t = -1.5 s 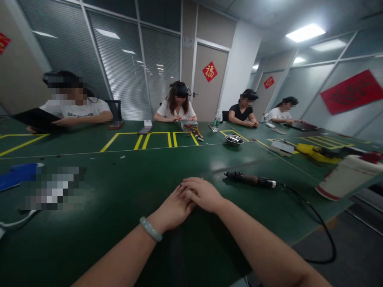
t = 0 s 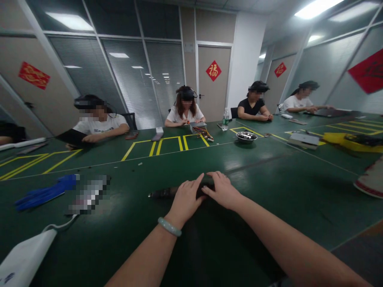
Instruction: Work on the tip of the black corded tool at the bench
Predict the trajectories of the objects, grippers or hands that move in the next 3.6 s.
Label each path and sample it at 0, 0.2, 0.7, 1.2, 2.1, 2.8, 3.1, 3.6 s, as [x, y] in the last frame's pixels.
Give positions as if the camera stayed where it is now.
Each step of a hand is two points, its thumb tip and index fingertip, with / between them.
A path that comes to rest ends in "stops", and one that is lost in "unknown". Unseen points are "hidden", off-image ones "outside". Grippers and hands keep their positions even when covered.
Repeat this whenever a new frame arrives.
left hand: [203, 196]/[203, 174] [207, 194]/[208, 181] [203, 199]/[205, 186] [208, 201]/[208, 190] [209, 198]/[211, 195] stops
right hand: [205, 188]/[207, 176] [231, 199]/[231, 192] [233, 171]/[233, 172] [222, 194]/[223, 193] [219, 196]/[220, 195] [217, 196]/[218, 195] [216, 195]/[218, 194] [214, 194]/[215, 194]

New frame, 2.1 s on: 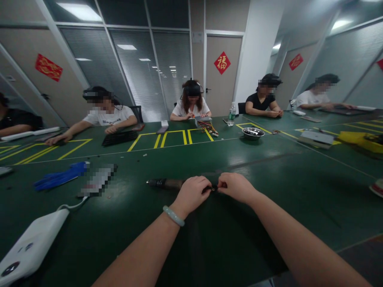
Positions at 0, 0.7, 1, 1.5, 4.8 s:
black corded electric screwdriver: [181, 185] [180, 185] [179, 184] [179, 184] [272, 169]
right hand: [221, 189]/[221, 189] [219, 190]/[220, 188] [218, 188]/[220, 188] [216, 187]/[217, 187] [195, 184]/[188, 171]

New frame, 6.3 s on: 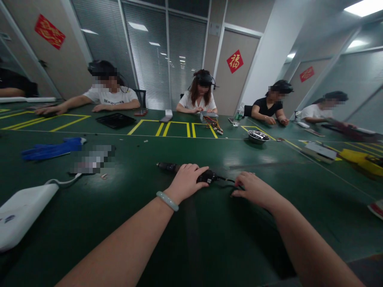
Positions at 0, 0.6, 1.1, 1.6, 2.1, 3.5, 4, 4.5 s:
black corded electric screwdriver: [187, 171] [182, 174] [186, 174] [183, 173] [183, 173] [184, 174] [230, 176] [275, 179]
left hand: [208, 184]/[209, 167] [205, 183]/[207, 172] [214, 182]/[216, 178] [214, 180]/[216, 178] [213, 180]/[216, 178] [214, 185]/[218, 173] [215, 191]/[218, 174] [213, 192]/[218, 180]
right hand: [232, 192]/[234, 186] [231, 181]/[232, 182] [224, 179]/[224, 179] [226, 182]/[224, 181] [221, 182]/[222, 183] [220, 178]/[219, 180] unknown

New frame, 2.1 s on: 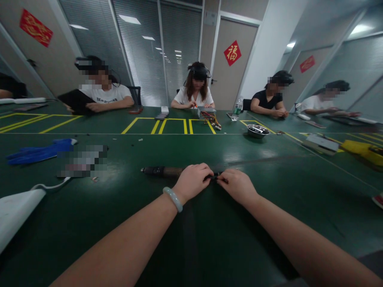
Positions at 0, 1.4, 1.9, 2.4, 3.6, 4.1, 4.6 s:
black corded electric screwdriver: [178, 172] [179, 173] [229, 174] [277, 175] [277, 175] [267, 172] [180, 178]
left hand: [211, 179]/[214, 176] [211, 184]/[215, 171] [212, 191]/[215, 172] [210, 191]/[216, 179] [211, 191]/[217, 179] [217, 191]/[220, 171] [216, 187]/[215, 172]

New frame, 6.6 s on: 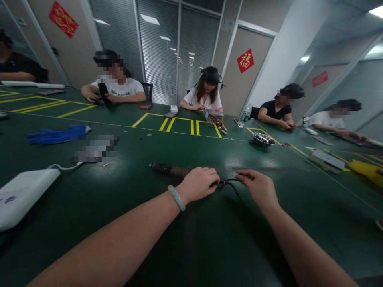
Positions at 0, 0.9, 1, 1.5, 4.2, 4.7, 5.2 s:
black corded electric screwdriver: [184, 173] [183, 173] [183, 173] [183, 173] [287, 190] [287, 190] [245, 183]
left hand: [216, 185]/[217, 184] [217, 186]/[217, 183] [217, 186]/[217, 183] [217, 186]/[216, 183] [215, 196]/[221, 181] [216, 200]/[225, 186] [218, 200]/[225, 185]
right hand: [237, 177]/[236, 175] [231, 186]/[231, 187] [228, 187]/[228, 187] [224, 187]/[225, 187] [208, 183]/[201, 171] [201, 185]/[196, 172] unknown

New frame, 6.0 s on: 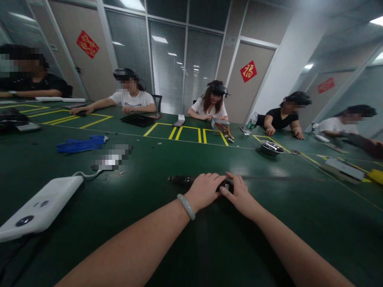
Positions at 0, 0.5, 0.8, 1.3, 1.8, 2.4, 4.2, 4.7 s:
black corded electric screwdriver: [200, 183] [199, 183] [194, 179] [198, 179] [198, 180] [197, 180] [305, 199] [305, 199]
left hand: [224, 192]/[227, 178] [225, 194]/[233, 182] [216, 193]/[225, 183] [229, 195]/[231, 190] [227, 194]/[230, 190] [228, 193]/[229, 190] [228, 200]/[227, 182] [228, 200]/[226, 183]
right hand: [225, 187]/[226, 177] [247, 204]/[247, 204] [249, 216]/[244, 209] [252, 216]/[248, 213] [240, 191]/[239, 191] [237, 194]/[237, 194] unknown

